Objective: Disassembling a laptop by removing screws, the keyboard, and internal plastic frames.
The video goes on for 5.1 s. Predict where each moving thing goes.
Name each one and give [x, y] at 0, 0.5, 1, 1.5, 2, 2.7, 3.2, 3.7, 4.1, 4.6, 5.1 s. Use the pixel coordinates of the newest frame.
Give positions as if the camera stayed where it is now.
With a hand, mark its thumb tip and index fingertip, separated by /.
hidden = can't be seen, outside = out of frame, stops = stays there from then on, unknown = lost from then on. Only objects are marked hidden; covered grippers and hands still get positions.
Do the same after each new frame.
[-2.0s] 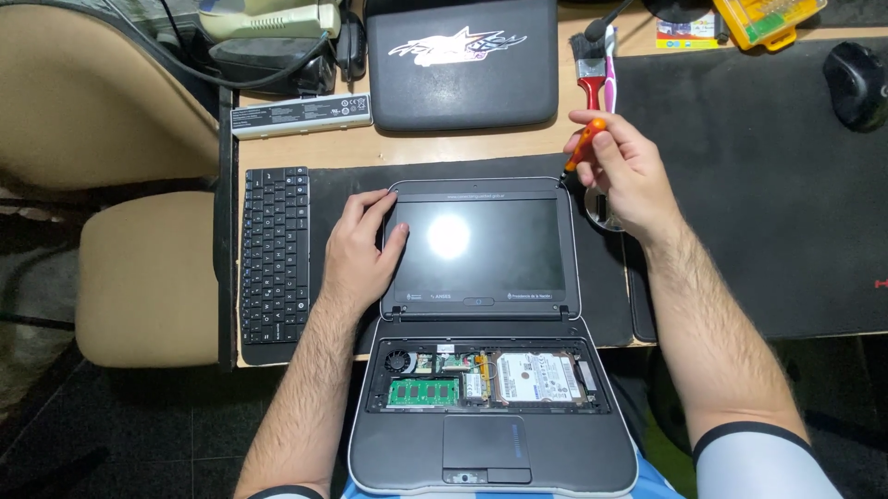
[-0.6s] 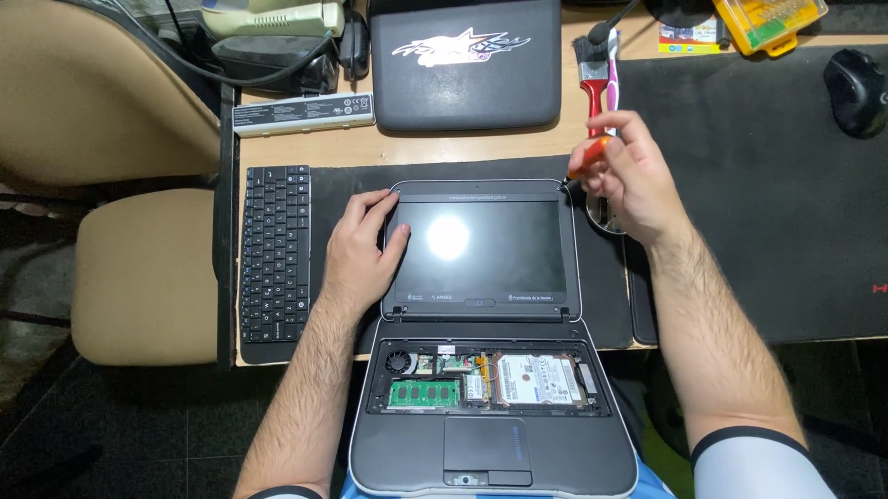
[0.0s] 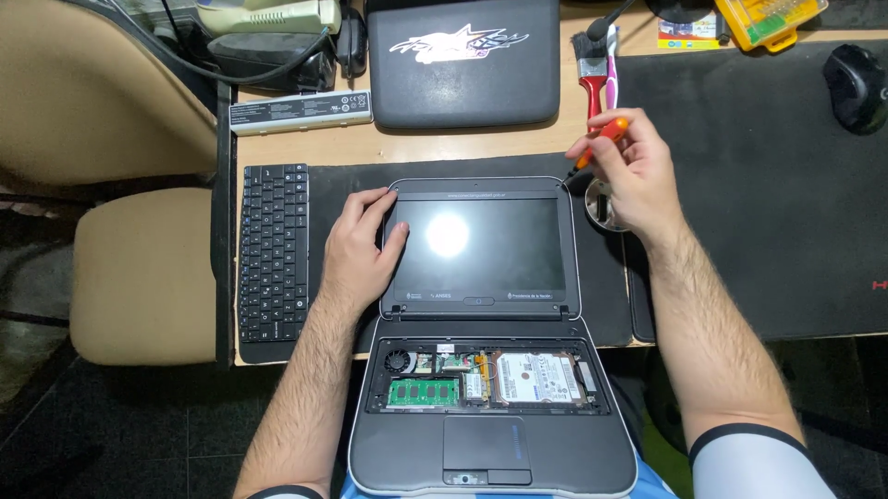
orange-handled screwdriver: [597, 146] [654, 141] [651, 135] [409, 136] [397, 143] [378, 172] [385, 165] [386, 159] [387, 159] [389, 160] [382, 160]
right hand: [593, 135]/[592, 121] [622, 165]/[624, 159] [624, 134]/[624, 154] [403, 156]/[398, 93] [392, 159]/[390, 106] [368, 165]/[353, 160] [369, 145]/[368, 147] [382, 129]/[361, 128] [384, 126]/[368, 120] [376, 133]/[371, 137] [380, 133]/[357, 130]

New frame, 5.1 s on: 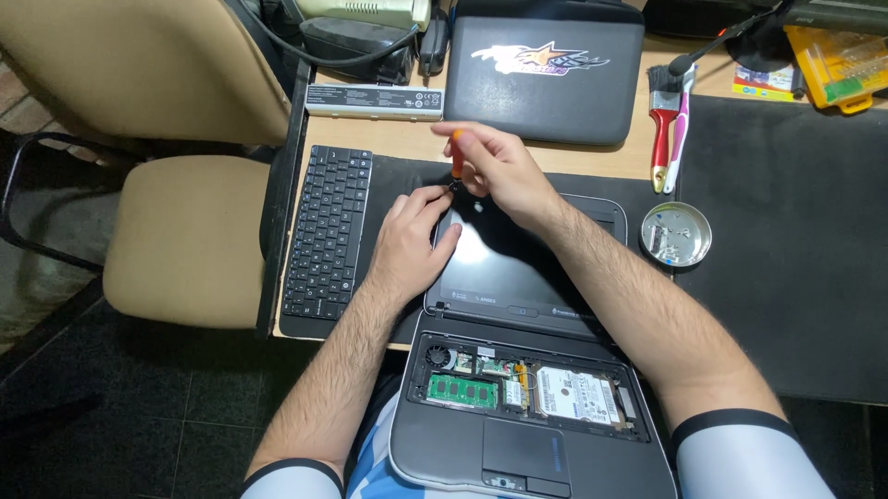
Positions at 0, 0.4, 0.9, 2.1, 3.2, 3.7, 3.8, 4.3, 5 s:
orange-handled screwdriver: [457, 159] [456, 159] [488, 141] [667, 314] [632, 325] [639, 324] [630, 326] [637, 321] [634, 327]
left hand: [457, 224]/[453, 199] [457, 226]/[453, 199] [458, 225]/[452, 197] [439, 275]/[445, 249] [434, 269]/[443, 247] stops
right hand: [461, 133]/[437, 127] [451, 149]/[444, 115] [488, 126]/[477, 111] [634, 321]/[707, 275] [644, 329]/[639, 311] [630, 331]/[640, 314] [636, 327]/[623, 317] [654, 326]/[631, 292] [656, 321]/[624, 326]

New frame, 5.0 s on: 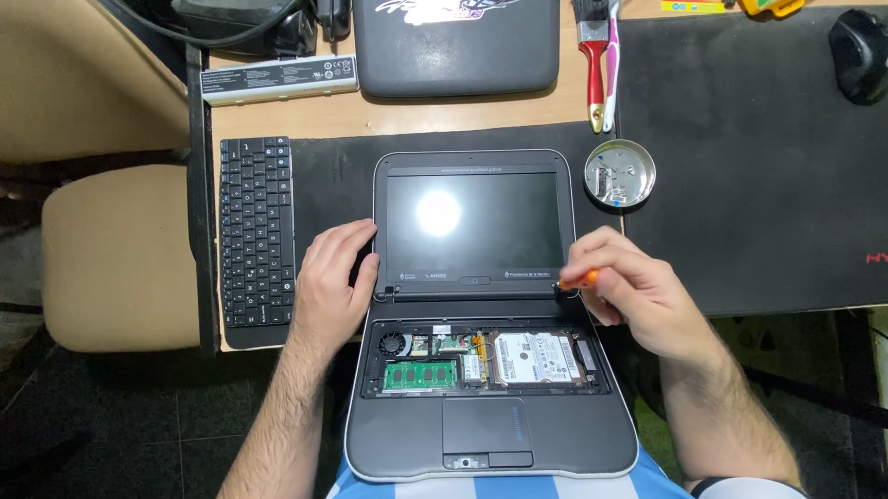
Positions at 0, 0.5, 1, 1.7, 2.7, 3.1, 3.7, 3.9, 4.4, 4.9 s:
orange-handled screwdriver: [580, 280] [585, 283] [582, 280] [576, 272] [615, 241] [702, 164] [489, 230] [397, 248] [388, 249] [387, 255]
left hand: [372, 253]/[377, 228] [372, 253]/[377, 228] [372, 253]/[377, 228] [373, 253]/[378, 228] [373, 253]/[377, 228] [373, 256]/[375, 229] [377, 255]/[372, 217] [381, 273]/[379, 227] stops
right hand: [600, 270]/[570, 280] [604, 289]/[575, 251] [593, 281]/[567, 275] [585, 274]/[561, 259] [623, 233]/[620, 210] [672, 157]/[666, 164] [474, 258]/[476, 196] [393, 262]/[376, 229] [385, 262]/[370, 232] [385, 272]/[372, 241]

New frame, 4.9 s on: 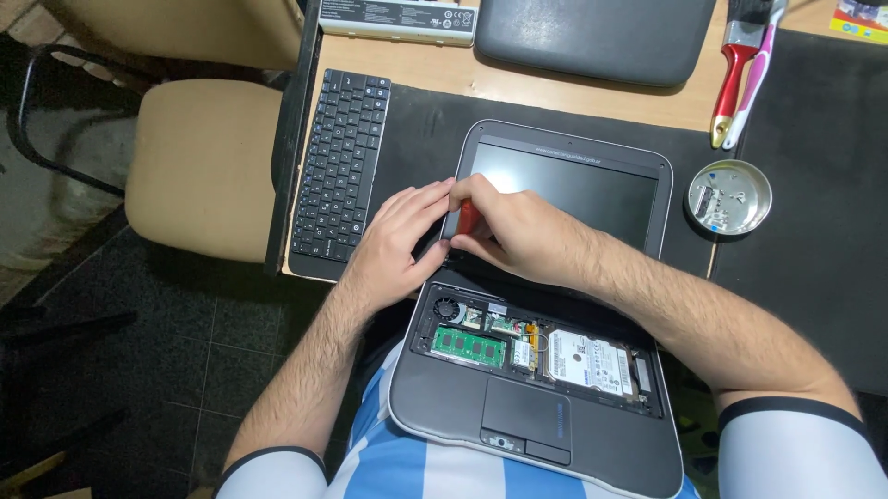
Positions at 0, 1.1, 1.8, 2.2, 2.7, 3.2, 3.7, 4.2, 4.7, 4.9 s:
orange-handled screwdriver: [465, 222] [465, 248] [459, 250] [458, 249] [453, 239] [457, 236] [468, 249] [451, 245] [461, 221] [470, 207]
right hand: [459, 238]/[454, 203] [467, 257]/[438, 243] [450, 259]/[437, 242] [448, 262]/[436, 237] [450, 232]/[435, 240] [461, 218]/[433, 233] [450, 271]/[448, 244] [449, 248]/[432, 252] [460, 206]/[426, 195] [471, 189]/[438, 180]

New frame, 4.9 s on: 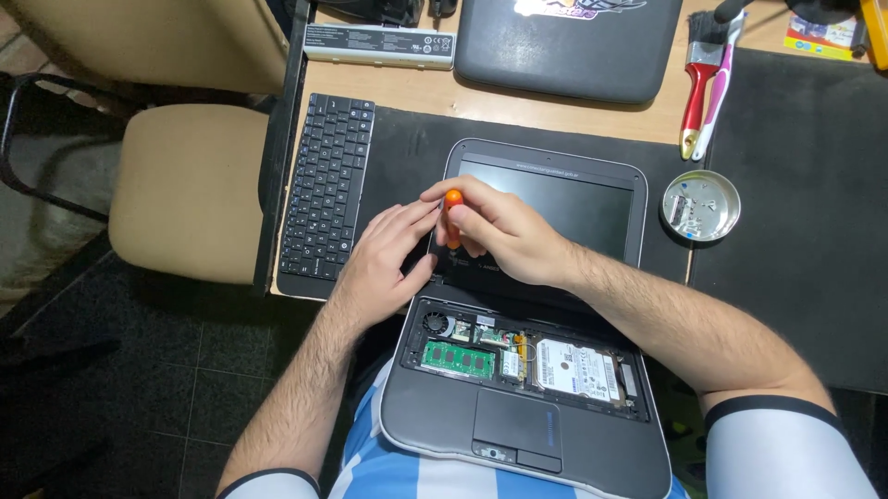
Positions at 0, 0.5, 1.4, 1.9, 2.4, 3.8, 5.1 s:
orange-handled screwdriver: [454, 223] [577, 219] [810, 228] [730, 148] [702, 137] [692, 131] [486, 94]
left hand: [438, 256]/[446, 212] [437, 253]/[445, 210] [437, 228]/[444, 202] [531, 194]/[538, 152] [515, 192]/[522, 162] [514, 191]/[521, 161] [453, 187]/[454, 161]
right hand: [454, 207]/[422, 198] [601, 190]/[576, 185] [792, 221]/[756, 220] [692, 162]/[705, 172] [680, 144]/[718, 115] [659, 154]/[698, 115] [474, 120]/[484, 50]

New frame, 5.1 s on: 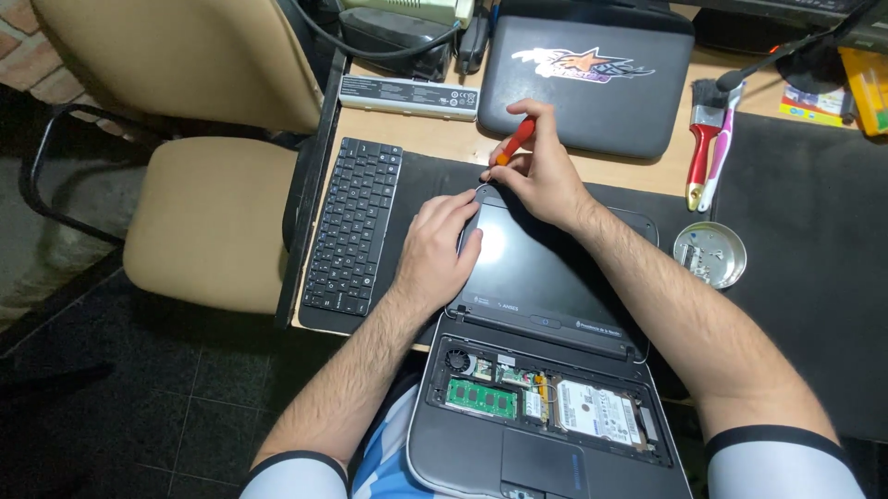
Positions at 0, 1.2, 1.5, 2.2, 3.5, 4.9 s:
orange-handled screwdriver: [511, 146] [490, 158] [487, 155] [523, 126] [559, 152] [603, 173]
left hand: [477, 229]/[478, 205] [480, 231]/[478, 204] [478, 232]/[477, 203] [481, 233]/[476, 196] [505, 206]/[496, 183] [505, 207]/[497, 185]
right hand: [498, 168]/[511, 107] [485, 178]/[482, 131] [489, 179]/[468, 113] [505, 156]/[519, 76] [538, 179]/[557, 116] [596, 200]/[596, 145]

